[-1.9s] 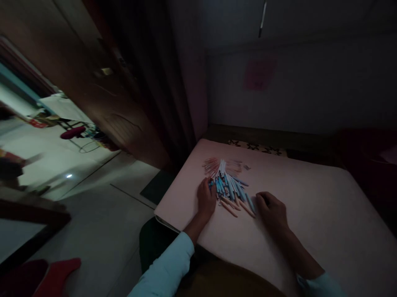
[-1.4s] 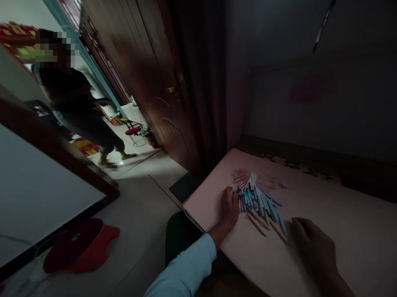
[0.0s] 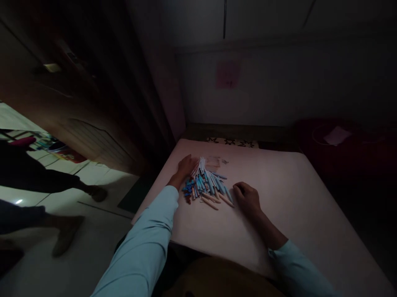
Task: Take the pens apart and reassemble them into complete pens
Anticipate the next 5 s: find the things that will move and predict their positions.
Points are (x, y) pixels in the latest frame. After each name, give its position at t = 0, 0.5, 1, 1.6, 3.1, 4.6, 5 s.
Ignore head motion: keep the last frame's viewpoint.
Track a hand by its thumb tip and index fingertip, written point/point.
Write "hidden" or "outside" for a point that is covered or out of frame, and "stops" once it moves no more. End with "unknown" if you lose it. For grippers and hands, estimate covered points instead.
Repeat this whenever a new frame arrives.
light blue pen barrel: (228, 194) (228, 194) (229, 189) (237, 181) (236, 179) hidden hidden
left hand: (196, 158)/(193, 157) (190, 179)/(189, 173) (198, 186)/(197, 181) (197, 187)/(197, 183) (198, 188)/(199, 186) (231, 182)/(234, 201) (232, 175)/(237, 197)
right hand: (236, 187)/(234, 189) (233, 191)/(233, 192) (233, 192)/(234, 193) (238, 183)/(238, 186) (238, 186)/(238, 178) (247, 183)/(244, 197) (250, 179)/(246, 195)

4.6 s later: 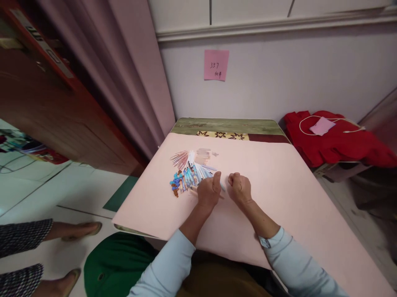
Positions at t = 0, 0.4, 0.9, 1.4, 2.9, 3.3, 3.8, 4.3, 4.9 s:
light blue pen barrel: hidden hidden hidden (218, 180) (223, 174) stops
left hand: (218, 171)/(222, 191) (219, 165)/(225, 187) (221, 149)/(229, 173) (177, 183)/(179, 179) (210, 188)/(211, 178) (200, 200)/(198, 190) (202, 204)/(204, 194) (204, 201)/(205, 197) (200, 201)/(203, 200)
right hand: (235, 173)/(233, 188) (238, 168)/(235, 185) (236, 152)/(230, 171) (222, 182)/(225, 183) (227, 177)/(226, 175) stops

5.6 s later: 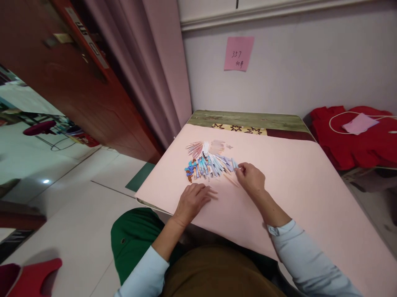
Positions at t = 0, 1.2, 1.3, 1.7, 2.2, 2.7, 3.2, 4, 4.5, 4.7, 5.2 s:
peach pen barrel: hidden hidden hidden hidden hidden (203, 180) (203, 180) (190, 164) (177, 173) (177, 175) (181, 172)
peach pen barrel: hidden hidden hidden hidden (205, 183) (205, 183) (205, 183) (205, 183) (200, 188) (200, 180) (204, 166)
left hand: (209, 197)/(212, 188) (203, 187)/(207, 180) (203, 187)/(206, 179) (206, 185)/(208, 180) (199, 183)/(201, 178) (175, 176)/(171, 174) (192, 176)/(191, 168) (195, 170)/(187, 161) (182, 176)/(172, 170) (178, 173)/(172, 171) (185, 171)/(183, 173)
right hand: (238, 169)/(239, 168) (239, 168)/(240, 168) (238, 168)/(239, 168) (242, 167)/(240, 169) (233, 178)/(239, 180) (238, 176)/(238, 177) (236, 180)/(237, 182) (234, 179)/(236, 178) (211, 188)/(212, 188) (211, 180)/(210, 178) (215, 172)/(216, 171)

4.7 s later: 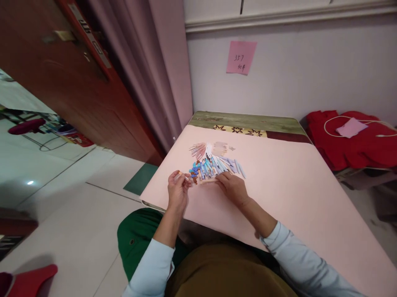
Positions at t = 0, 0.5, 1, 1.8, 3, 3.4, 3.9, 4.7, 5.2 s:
peach pen barrel: (185, 177) (189, 173) (188, 172) (200, 182) (207, 186) (201, 176) (205, 177) (202, 175) (198, 177)
peach pen barrel: (210, 181) (213, 168) (219, 161) hidden hidden hidden hidden hidden hidden
left hand: (187, 175)/(179, 173) (192, 173)/(190, 174) (190, 173)/(190, 174) (202, 184)/(202, 183) (208, 186)/(209, 186) (200, 177)/(202, 176) (204, 177)/(206, 177) (201, 176)/(203, 174) (199, 176)/(201, 178)
right hand: (217, 181)/(216, 179) (220, 173)/(221, 173) (227, 167)/(226, 167) (220, 183)/(220, 183) (229, 188)/(231, 192) (245, 184)/(244, 185) (222, 178)/(223, 179) (231, 170)/(232, 171) (216, 181)/(217, 181)

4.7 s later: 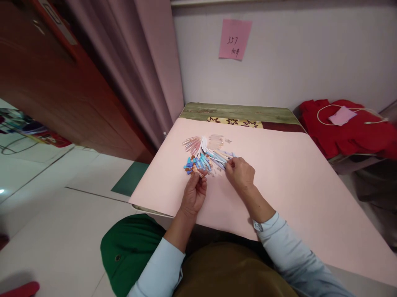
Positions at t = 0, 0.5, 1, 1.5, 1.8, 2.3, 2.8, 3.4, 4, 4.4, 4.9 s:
peach pen barrel: (198, 172) (195, 174) (197, 174) (204, 175) (193, 174) (194, 175) (193, 174) (194, 174) (197, 176) (201, 178) (227, 163)
thin pen refill: (218, 159) (209, 172) (211, 173) (213, 176) (214, 174) (215, 173) (210, 172) hidden hidden hidden hidden
left hand: (198, 173)/(200, 171) (196, 173)/(197, 175) (200, 175)/(200, 175) (214, 180)/(212, 175) (200, 175)/(199, 174) (198, 175)/(198, 175) (197, 175)/(197, 174) (199, 174)/(198, 175) (202, 176)/(200, 175) (205, 179)/(204, 179) (196, 174)/(196, 175)
right hand: (229, 164)/(230, 165) (213, 177)/(214, 177) (216, 174)/(216, 175) (214, 179)/(213, 179) (221, 175)/(221, 172) (224, 176)/(222, 176) (216, 174)/(217, 176) (233, 178)/(232, 181) (223, 176)/(222, 177) (214, 183)/(212, 182) (230, 169)/(230, 171)

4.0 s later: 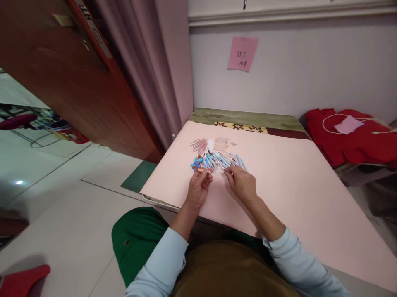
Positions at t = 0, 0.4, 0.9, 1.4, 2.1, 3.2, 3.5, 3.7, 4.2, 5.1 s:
peach pen barrel: (203, 171) (206, 172) (231, 160) (232, 168) hidden (238, 172) (239, 171) (239, 171) (247, 169) (246, 174)
left hand: (208, 171)/(206, 170) (210, 174)/(209, 174) (202, 170)/(202, 170) (208, 170)/(209, 171) (210, 172)/(210, 173) (206, 171)/(206, 171) (205, 169)/(205, 171) (207, 169)/(208, 170) (222, 162)/(226, 162) (214, 166)/(217, 165)
right hand: (227, 173)/(226, 174) (218, 178)/(217, 177) (233, 165)/(233, 168) (232, 176)/(231, 178) (222, 169)/(221, 169) (252, 164)/(251, 165) (247, 174)/(245, 173) (248, 174)/(246, 174) (253, 173)/(250, 168) (251, 176)/(250, 175)

